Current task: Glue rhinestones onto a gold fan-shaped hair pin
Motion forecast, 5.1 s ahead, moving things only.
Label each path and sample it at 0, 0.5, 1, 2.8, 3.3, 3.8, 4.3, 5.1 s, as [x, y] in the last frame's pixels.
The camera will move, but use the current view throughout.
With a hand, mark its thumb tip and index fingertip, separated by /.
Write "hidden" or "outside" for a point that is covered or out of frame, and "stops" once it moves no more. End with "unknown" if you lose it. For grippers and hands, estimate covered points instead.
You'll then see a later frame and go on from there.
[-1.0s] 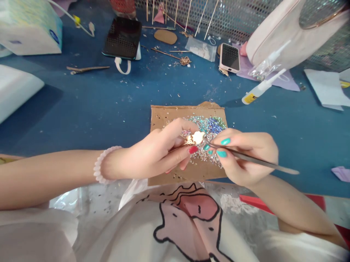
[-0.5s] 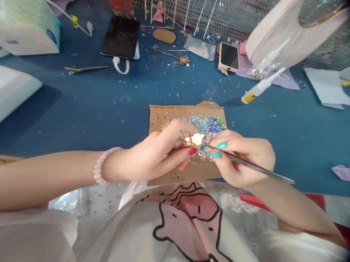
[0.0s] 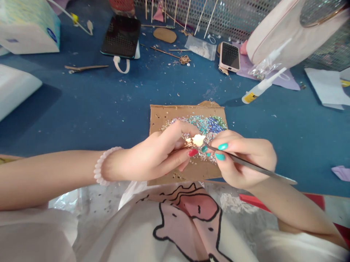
left hand: [191, 151]/[197, 144] [192, 151]/[199, 146] [192, 150]/[199, 146] [193, 155]/[203, 151] stops
right hand: [214, 153]/[220, 166] [217, 153]/[225, 170] [212, 160]/[217, 161] unknown

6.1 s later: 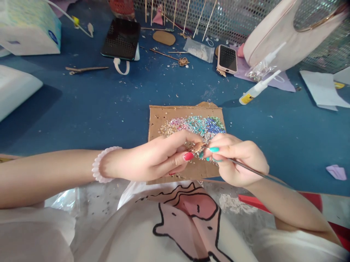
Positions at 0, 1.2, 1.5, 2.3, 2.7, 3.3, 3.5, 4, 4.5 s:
left hand: [192, 155]/[201, 152] [186, 153]/[197, 147] [187, 153]/[198, 146] [188, 155]/[198, 149] stops

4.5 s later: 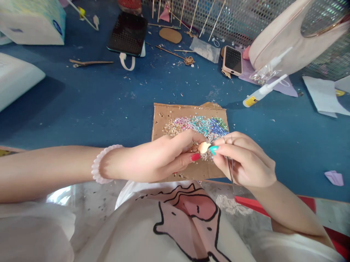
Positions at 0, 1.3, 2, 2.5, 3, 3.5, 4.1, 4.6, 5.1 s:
gold hair pin with blue rhinestone head: [202, 148] [197, 148] [200, 157] [200, 161] [200, 160] [201, 121] outside outside outside
metal tweezers: [230, 167] [248, 140] [245, 143] [238, 145] [237, 140] [249, 126] [246, 132] [253, 129] [251, 127]
left hand: [195, 156]/[205, 151] [197, 142]/[201, 160] [198, 152]/[201, 172] [198, 155]/[202, 176] [201, 155]/[203, 175] [195, 114]/[206, 119] outside outside outside
right hand: [214, 150]/[213, 152] [222, 132]/[215, 132] [227, 154]/[224, 150] [225, 156]/[220, 154] [226, 146]/[218, 149] [238, 122]/[228, 128] [226, 129]/[219, 138] [231, 128]/[226, 137] [230, 125]/[224, 136]

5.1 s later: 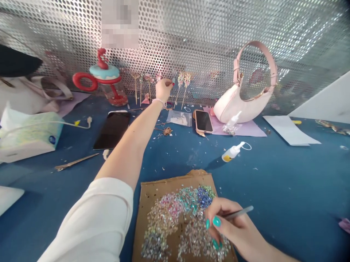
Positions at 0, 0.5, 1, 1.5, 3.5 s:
metal tweezers: [232, 215] [231, 213] [232, 215] [233, 215] [217, 236]
left hand: [172, 84]/[172, 83] [172, 84]/[172, 84] [172, 86]/[172, 82] [204, 112]/[201, 108] [172, 114]/[171, 110]
right hand: [211, 219]/[210, 230] [209, 217]/[210, 228] [208, 217]/[209, 228] [209, 219]/[209, 230] [211, 251]/[201, 248]

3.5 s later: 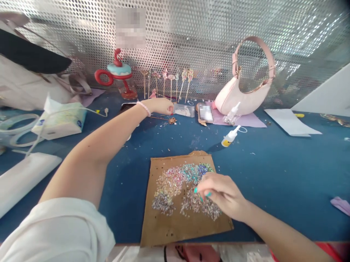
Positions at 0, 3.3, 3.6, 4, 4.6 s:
metal tweezers: [211, 191] [216, 148] [216, 148] [217, 146] [218, 151]
gold fan-shaped hair pin: [168, 120] [157, 112] [175, 118] stops
left hand: [176, 107]/[175, 104] [152, 113]/[152, 113] [158, 118]/[158, 119] [166, 121]/[167, 116] [173, 125]/[171, 119]
right hand: [204, 198]/[198, 201] [210, 145]/[208, 147] [210, 145]/[208, 147] [212, 142]/[208, 142] [219, 145]/[212, 147]

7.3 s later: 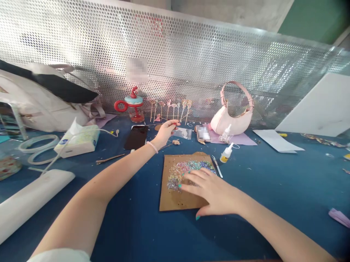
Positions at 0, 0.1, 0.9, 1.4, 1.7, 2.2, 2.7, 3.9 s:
gold fan-shaped hair pin: [179, 127] [183, 128] [223, 142] [209, 165] [201, 186] [206, 185] [208, 189] [200, 208]
cardboard tray of rhinestones: [190, 180] [190, 181] [194, 166] stops
right hand: [197, 215]/[181, 185] [194, 215]/[180, 186] [217, 150]/[211, 153] [214, 159]/[212, 171] [209, 170]/[213, 184] [212, 160]/[208, 166] [223, 149]/[221, 156] [207, 195]/[216, 204]

